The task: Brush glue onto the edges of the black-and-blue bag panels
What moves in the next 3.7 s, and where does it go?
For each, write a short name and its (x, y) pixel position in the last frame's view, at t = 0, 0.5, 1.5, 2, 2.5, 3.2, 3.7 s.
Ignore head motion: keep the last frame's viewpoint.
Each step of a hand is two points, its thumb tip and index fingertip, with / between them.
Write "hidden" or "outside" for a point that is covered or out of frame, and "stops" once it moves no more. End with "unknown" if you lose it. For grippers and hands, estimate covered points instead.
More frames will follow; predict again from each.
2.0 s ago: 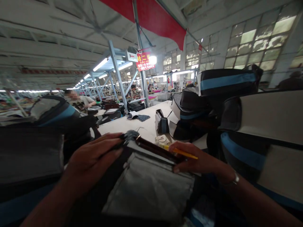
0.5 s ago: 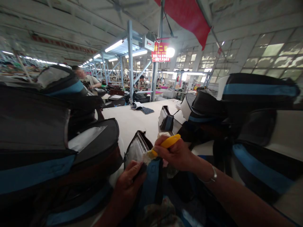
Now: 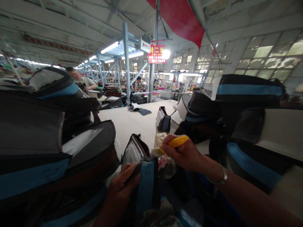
yellow-handled glue brush: (169, 145) (169, 153) (167, 154) (191, 146) (156, 190) (164, 152) (164, 153)
black-and-blue bag panel with patterned lining: (141, 173) (140, 174) (145, 170) (146, 174) (137, 168) (140, 179) (139, 185)
left hand: (141, 173)/(145, 166) (138, 174)/(140, 166) (154, 181)/(161, 173) (142, 175)/(146, 168) (138, 180)/(127, 167) (136, 170)/(138, 169) (136, 170)/(138, 169)
right hand: (160, 149)/(162, 152) (165, 152)/(166, 156) (159, 159)/(164, 162) (192, 139)/(190, 145) (166, 172)/(163, 178) (161, 147)/(159, 149) (154, 156)/(154, 158)

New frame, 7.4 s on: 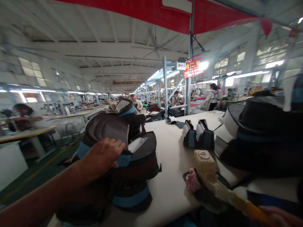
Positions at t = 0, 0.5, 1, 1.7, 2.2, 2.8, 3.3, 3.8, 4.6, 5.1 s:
yellow-handled glue brush: hidden outside outside (227, 175) (218, 171) (221, 177) (190, 156) (192, 161) (195, 156) (196, 156)
black-and-blue bag panel with gray lining: (105, 139) (137, 122) (161, 109) (177, 164) (177, 166) (174, 166) (175, 166) (176, 167) (177, 169) (178, 171)

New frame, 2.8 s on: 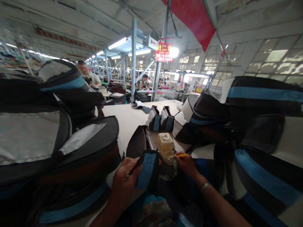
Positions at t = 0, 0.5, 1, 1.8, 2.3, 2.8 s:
yellow-handled glue brush: (179, 156) (162, 145) (163, 150) (166, 143) (167, 143) (171, 157)
left hand: (142, 164)/(144, 160) (148, 161)/(150, 156) (148, 160)/(150, 156) (155, 172)/(160, 164) (153, 170)/(159, 164) (137, 153)/(138, 150)
right hand: (174, 153)/(175, 155) (158, 148)/(158, 148) (162, 151)/(162, 152) (159, 146)/(168, 150) (165, 144)/(173, 146) (176, 144)/(172, 152)

